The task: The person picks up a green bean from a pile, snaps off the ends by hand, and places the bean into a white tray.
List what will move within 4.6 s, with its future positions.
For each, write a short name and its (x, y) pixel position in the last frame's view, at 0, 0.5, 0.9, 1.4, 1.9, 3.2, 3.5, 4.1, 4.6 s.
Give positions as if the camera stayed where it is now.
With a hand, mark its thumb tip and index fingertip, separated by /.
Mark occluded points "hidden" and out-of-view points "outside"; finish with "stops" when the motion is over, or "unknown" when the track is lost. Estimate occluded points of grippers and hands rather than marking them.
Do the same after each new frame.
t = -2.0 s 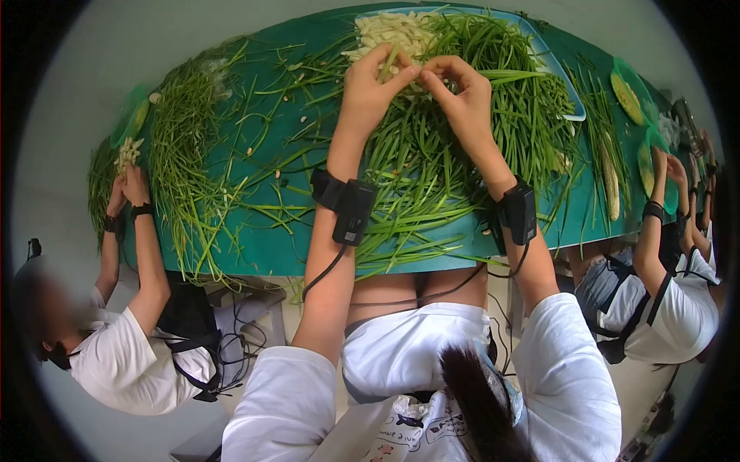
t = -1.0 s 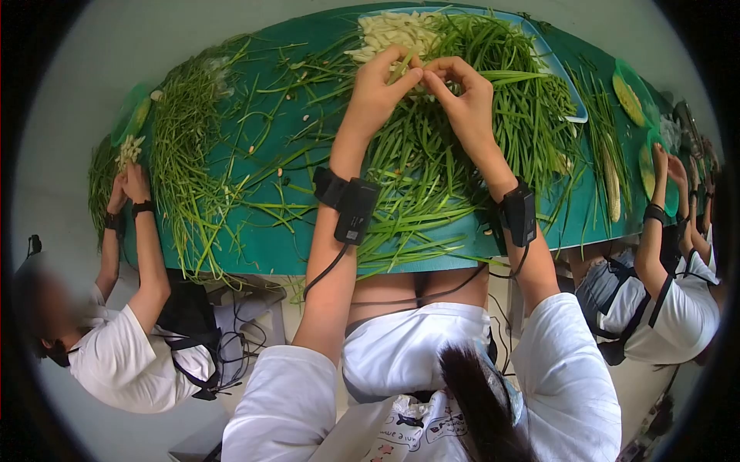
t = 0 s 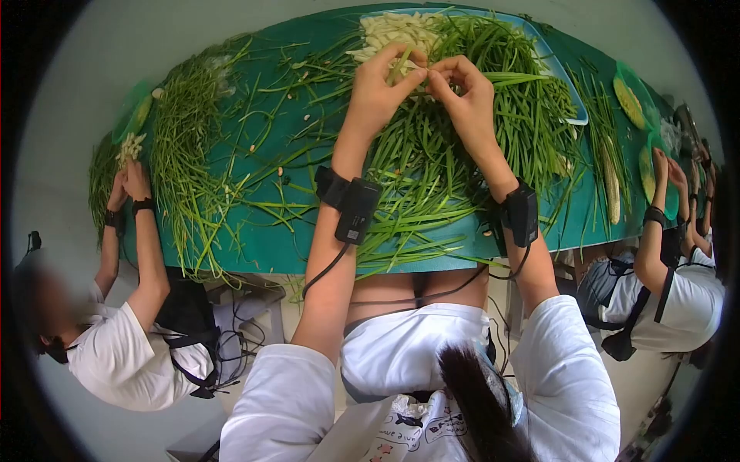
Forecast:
long green stalk: (404, 61) (401, 62) (426, 66) (425, 71) (428, 74) (428, 85) (434, 81) (436, 83) (446, 88)
left hand: (424, 72)/(418, 62) (425, 77)/(419, 60) (418, 68)/(426, 59) (417, 67)/(423, 66) (418, 72)/(420, 69) (382, 49)/(387, 51) (410, 58)/(410, 59) (427, 69)/(423, 63) (427, 73)/(420, 72)
right hand: (431, 75)/(433, 73) (431, 75)/(434, 76) (436, 70)/(439, 63) (433, 71)/(432, 67) (440, 67)/(438, 64) (452, 62)/(448, 65) (433, 72)/(435, 65) (434, 72)/(435, 72) (465, 57)/(459, 60)

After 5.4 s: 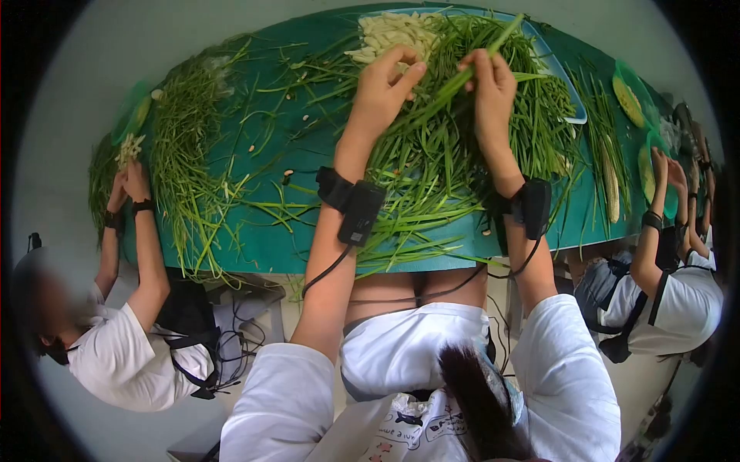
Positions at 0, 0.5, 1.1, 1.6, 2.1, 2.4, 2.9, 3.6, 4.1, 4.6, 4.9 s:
long green stalk: (457, 83) (510, 64) hidden hidden hidden hidden hidden hidden hidden hidden hidden
thin green stalk with leaf: hidden hidden (444, 70) (444, 73) (437, 71) (433, 69) (431, 67) (431, 67) (428, 67) stops
left hand: (423, 67)/(419, 66) (422, 70)/(420, 64) (431, 76)/(427, 70) (435, 84)/(432, 78) (433, 80)/(432, 73) (427, 76)/(425, 70) (426, 74)/(426, 69) (425, 76)/(424, 72) (423, 73)/(423, 70) (413, 63)/(402, 53) (424, 70)/(422, 60)
right hand: (480, 52)/(466, 60) (499, 61)/(521, 55) (455, 62)/(458, 58) (457, 59)/(461, 50) (445, 64)/(444, 54) (439, 66)/(441, 54) (436, 68)/(439, 57) (439, 66)/(438, 56) (437, 69)/(438, 63) stops

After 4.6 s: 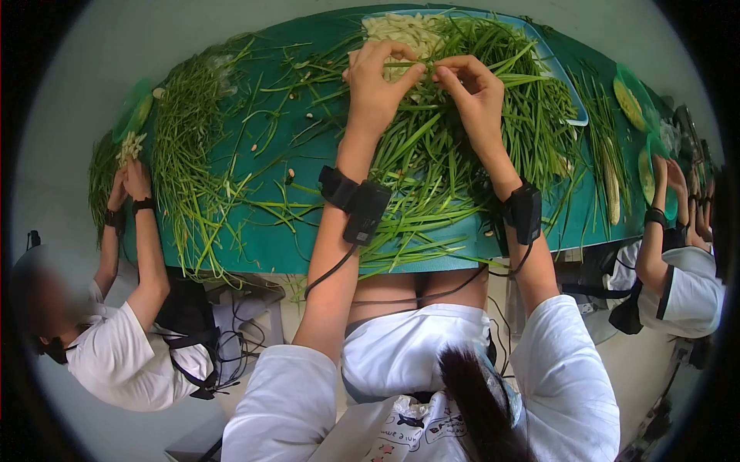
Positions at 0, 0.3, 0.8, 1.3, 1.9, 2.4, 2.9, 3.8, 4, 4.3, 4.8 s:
thin green stalk with leaf: (425, 66) (429, 66) (434, 68) (431, 71) (436, 71) (434, 70) (437, 69) (441, 70) (439, 69) stops
left hand: (418, 64)/(407, 54) (430, 72)/(427, 61) (433, 74)/(430, 68) (428, 78)/(422, 71) (431, 77)/(432, 72) (425, 71)/(424, 69) (430, 72)/(432, 72) (437, 76)/(434, 69) (436, 81)/(437, 68) stops

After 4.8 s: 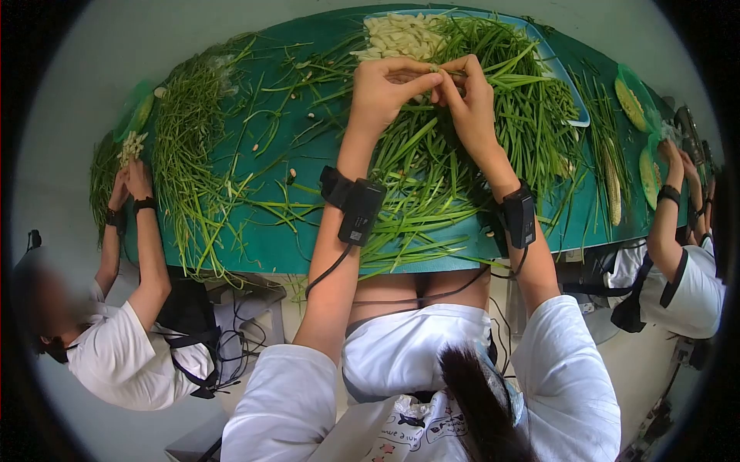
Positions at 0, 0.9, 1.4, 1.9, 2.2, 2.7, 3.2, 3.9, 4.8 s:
right hand: (440, 72)/(444, 73) (438, 74)/(443, 73) (440, 73)/(442, 71) (443, 70)/(443, 66) (442, 71)/(440, 74) (447, 68)/(444, 73) (448, 69)/(444, 72) (446, 69)/(446, 78) (443, 74)/(440, 90)

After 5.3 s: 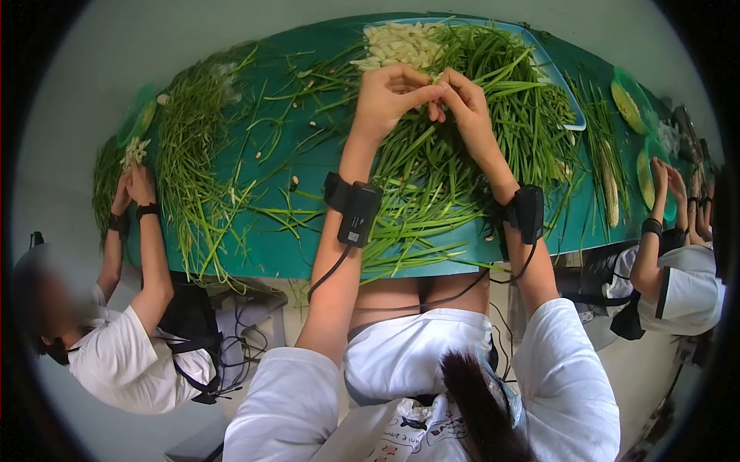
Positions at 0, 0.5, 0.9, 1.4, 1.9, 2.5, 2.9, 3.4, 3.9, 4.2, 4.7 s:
left hand: (437, 91)/(431, 85) (434, 88)/(431, 86) (418, 73)/(425, 76) (428, 83)/(431, 79) (417, 72)/(418, 66) (425, 78)/(430, 72) (412, 68)/(432, 74) (429, 87)/(427, 79) (434, 97)/(431, 81) (431, 96)/(426, 82) (427, 88)/(428, 84)
right hand: (441, 84)/(437, 100) (436, 85)/(433, 101) (438, 82)/(437, 96) (444, 80)/(440, 83) (440, 79)/(440, 82) (442, 78)/(444, 85) (443, 79)/(444, 83) (438, 82)/(441, 87) stops

